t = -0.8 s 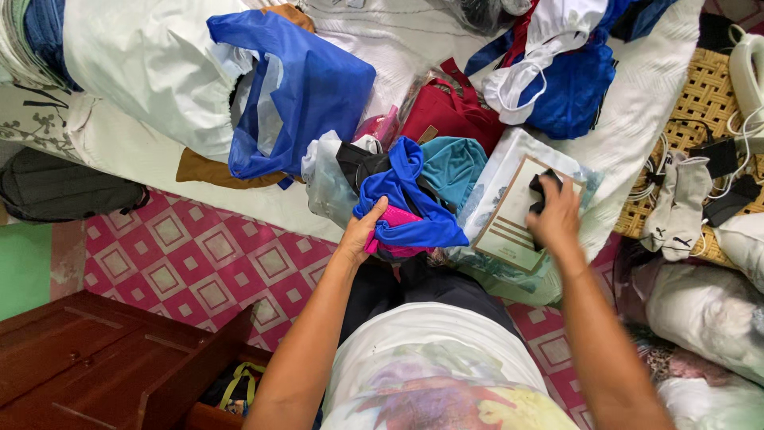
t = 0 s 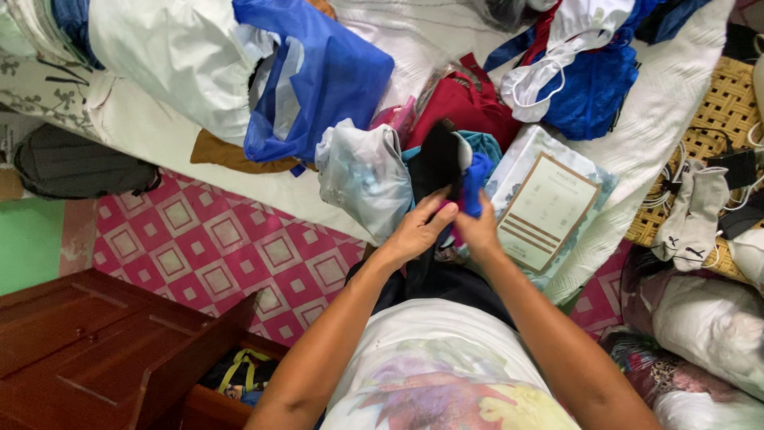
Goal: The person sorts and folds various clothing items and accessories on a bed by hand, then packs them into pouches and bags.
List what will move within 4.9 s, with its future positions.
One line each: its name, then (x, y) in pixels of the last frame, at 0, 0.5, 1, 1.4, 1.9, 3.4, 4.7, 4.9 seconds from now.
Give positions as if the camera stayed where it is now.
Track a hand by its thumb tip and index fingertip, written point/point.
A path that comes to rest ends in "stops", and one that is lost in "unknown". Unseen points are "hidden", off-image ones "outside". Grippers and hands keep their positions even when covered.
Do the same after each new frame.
bundle of black, blue and pink garments: (451, 177) (448, 171) (454, 185) (423, 210) (479, 220) (502, 214) (579, 248) (579, 248)
translucent white plastic pouch: (362, 177) (362, 177) (362, 177) (362, 177) (351, 175) (367, 184) (521, 173) (501, 159)
left hand: (451, 208)/(450, 190) (429, 214)/(425, 194) (439, 214)/(411, 186) (425, 217)/(426, 209) (415, 219)/(401, 206) (424, 214)/(433, 206) (497, 221)/(543, 216) (451, 189)/(479, 164)
right hand: (447, 207)/(456, 187) (457, 191)/(479, 181) (446, 209)/(452, 199) (420, 239)/(427, 207) (481, 225)/(478, 208) (512, 223)/(486, 215) (601, 245)/(553, 214) (597, 248)/(554, 216)

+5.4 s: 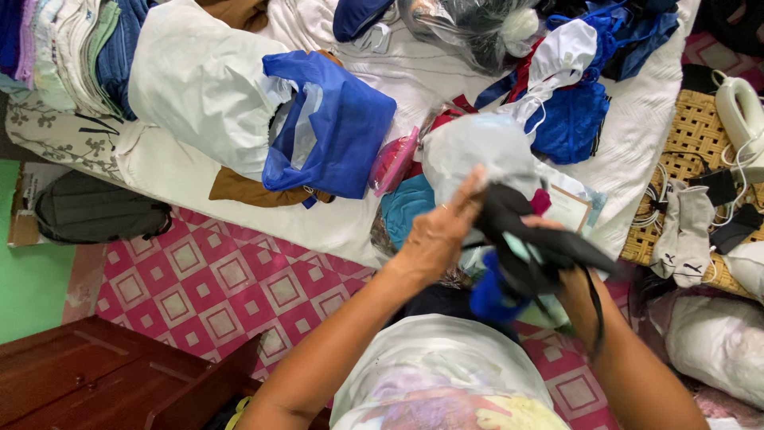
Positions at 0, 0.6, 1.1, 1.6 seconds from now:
translucent white plastic pouch: (477, 158) (470, 176) (473, 197) (467, 179)
left hand: (454, 228)/(486, 179) (456, 227)/(484, 195) (477, 251)/(514, 226) (406, 238)/(398, 211)
right hand: (550, 232)/(527, 227) (479, 149)/(464, 148) (438, 217)/(429, 197) (545, 212)/(538, 202)

